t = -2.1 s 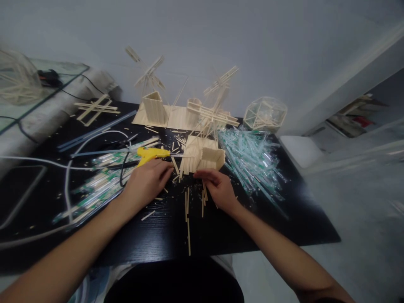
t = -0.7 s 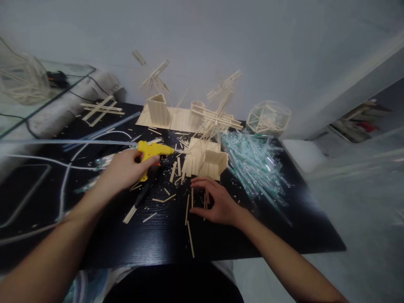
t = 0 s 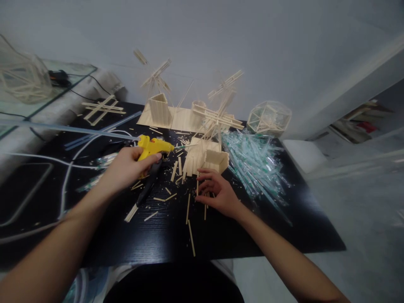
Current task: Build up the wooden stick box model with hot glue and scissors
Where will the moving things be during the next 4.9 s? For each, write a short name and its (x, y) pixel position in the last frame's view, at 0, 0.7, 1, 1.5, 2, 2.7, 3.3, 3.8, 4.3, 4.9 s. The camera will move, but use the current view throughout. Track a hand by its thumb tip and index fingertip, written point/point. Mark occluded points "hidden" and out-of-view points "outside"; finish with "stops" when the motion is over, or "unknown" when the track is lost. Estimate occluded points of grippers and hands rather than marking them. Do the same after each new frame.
yellow hot glue gun: (152, 147) (155, 150) (173, 166) (171, 173) (173, 177) (171, 173) (170, 168) (168, 164) (148, 147) (151, 155)
left hand: (162, 157)/(147, 168) (166, 157)/(162, 169) (177, 175)/(174, 182) (175, 181)/(165, 193) (175, 185)/(163, 198) (174, 180)/(160, 193) (174, 175)/(158, 189) (173, 170)/(158, 185) (158, 153)/(138, 167) (160, 160)/(138, 172)
right hand: (195, 201)/(198, 181) (195, 200)/(199, 180) (197, 200)/(202, 179) (199, 200)/(208, 181) (198, 201)/(206, 179) (198, 203)/(205, 179) (198, 204)/(205, 180) (199, 205)/(206, 180) (199, 202)/(206, 177) (197, 202)/(204, 176)

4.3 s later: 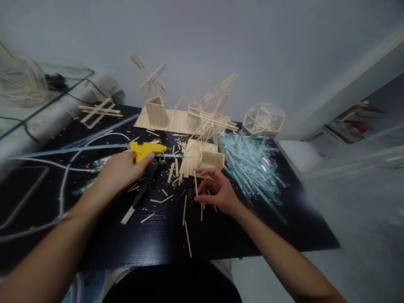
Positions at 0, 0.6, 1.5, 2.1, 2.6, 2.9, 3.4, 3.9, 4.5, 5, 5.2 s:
yellow hot glue gun: (145, 150) (148, 157) stops
short wooden stick: (196, 184) (194, 185) (195, 181) (192, 186) (191, 187) (192, 187) (194, 188) (196, 191) (195, 191) (193, 193) (193, 194)
short wooden stick: (185, 210) (185, 210) (185, 210) (190, 186) (190, 187) (191, 187) (194, 188) (195, 190) (194, 191) (192, 193) (192, 194)
left hand: (155, 155)/(135, 169) (157, 162)/(135, 174) (181, 227)/(187, 199) (190, 198)/(191, 170) (190, 200)/(195, 174) (190, 200)/(196, 172) (192, 204)/(197, 173) (192, 206)/(198, 175) (191, 205)/(198, 175) (189, 209)/(197, 176) (189, 209)/(197, 178)
right hand: (195, 203)/(203, 178) (193, 203)/(200, 177) (192, 198)/(199, 175) (190, 203)/(196, 178) (191, 205)/(196, 177) (191, 206)/(195, 174) (198, 186)/(194, 188) (196, 190)/(196, 190) (195, 192)/(194, 191) (194, 193)/(193, 193) (193, 195)/(193, 194)

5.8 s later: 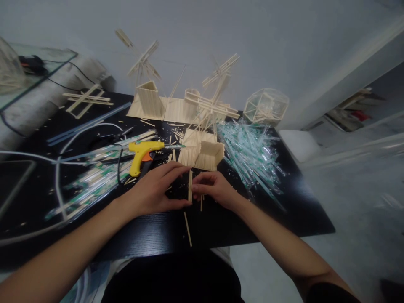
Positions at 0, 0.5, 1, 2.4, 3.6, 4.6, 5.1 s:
short wooden stick: (191, 186) (191, 186) (188, 179) (189, 181) (184, 181) (180, 172) (183, 178)
short wooden stick: (189, 186) (190, 186) (187, 179) (188, 181) (183, 182) (179, 173) (182, 179)
left hand: (188, 200)/(192, 169) (189, 199)/(193, 168) (187, 192)/(188, 161) (188, 193)/(188, 164) (182, 171)/(175, 177) (173, 160)/(169, 164) (178, 165)/(174, 171)
right hand: (191, 189)/(192, 187) (191, 188)/(192, 186) (197, 174)/(198, 177) (190, 191)/(187, 191) (187, 192)/(186, 191) (196, 177)/(201, 189) (190, 188)/(194, 187)

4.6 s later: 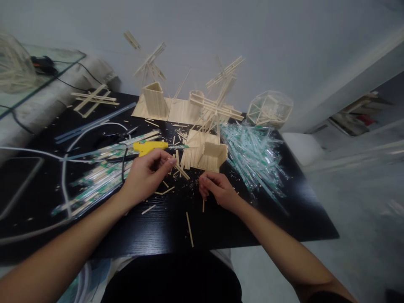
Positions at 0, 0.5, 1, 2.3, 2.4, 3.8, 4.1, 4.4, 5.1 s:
short wooden stick: (183, 172) (186, 178) (187, 179) (188, 180) (187, 180) (181, 184) (181, 184) (185, 185) (187, 177)
short wooden stick: (182, 173) (185, 179) (186, 179) (187, 181) (186, 181) (181, 185) (180, 185) (184, 186) (186, 178)
left hand: (176, 160)/(173, 164) (181, 165)/(177, 170) (182, 166)/(178, 172) (185, 170)/(179, 176) (185, 170)/(178, 176) (186, 183)/(183, 185) (186, 182)/(182, 185) (183, 172)/(179, 178) (177, 161)/(175, 163)
right hand: (199, 177)/(203, 190) (193, 188)/(197, 188) (198, 175)/(196, 180) (189, 189)/(191, 193) (190, 190)/(192, 194) (188, 192)/(189, 196) (188, 193)/(189, 196) (189, 192)/(190, 195) (192, 187)/(193, 191)

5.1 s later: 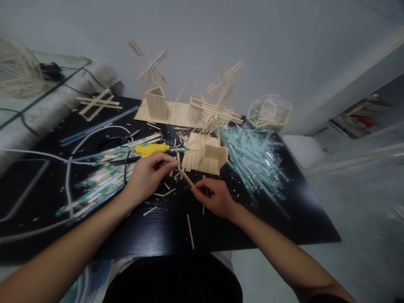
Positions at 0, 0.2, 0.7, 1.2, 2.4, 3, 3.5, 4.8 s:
yellow hot glue gun: (148, 150) (148, 150) (148, 150) (148, 150) (138, 141) (134, 143) stops
short wooden stick: (188, 179) (188, 178) (188, 180) (191, 179) (199, 174) (201, 169) stops
short wooden stick: (187, 180) (187, 179) (187, 181) (190, 180) (198, 175) (200, 170) (204, 169) (203, 172)
black scissors: (152, 166) (152, 166) (152, 166) (152, 166) (152, 166) (154, 163) (184, 165) (192, 170)
left hand: (178, 163)/(176, 165) (180, 164)/(176, 165) (182, 169)/(180, 175) (186, 173)/(185, 179) (134, 141)/(125, 146) (149, 176)/(144, 160) (176, 174)/(178, 162) (183, 183)/(185, 178)
right hand: (193, 189)/(194, 193) (193, 188)/(194, 193) (193, 190)/(194, 194) (190, 188)/(190, 192) (195, 178)/(193, 182) (197, 174)/(196, 176) (205, 173)/(204, 176) (205, 175)/(201, 177)

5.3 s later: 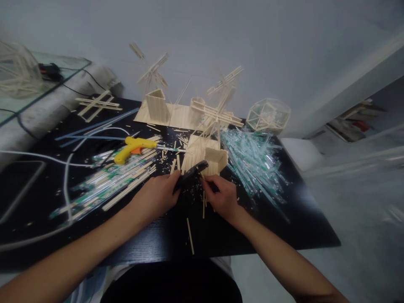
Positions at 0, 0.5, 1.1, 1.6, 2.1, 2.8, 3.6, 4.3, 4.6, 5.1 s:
short wooden stick: (202, 175) (202, 174) (204, 176) (206, 177) (206, 175) (207, 176) (206, 174) (207, 179) (207, 181) (207, 184)
short wooden stick: (201, 176) (202, 175) (203, 177) (205, 178) (205, 176) (207, 177) (206, 175) (206, 180) (206, 182) (206, 185)
left hand: (180, 185)/(178, 185) (184, 181)/(173, 180) (184, 181)/(178, 176) (186, 185)/(181, 178) (185, 186)/(180, 184) (186, 187)/(182, 183) (184, 187)/(180, 184) (182, 186)/(184, 174) (180, 184)/(183, 170) (178, 183)/(181, 169)

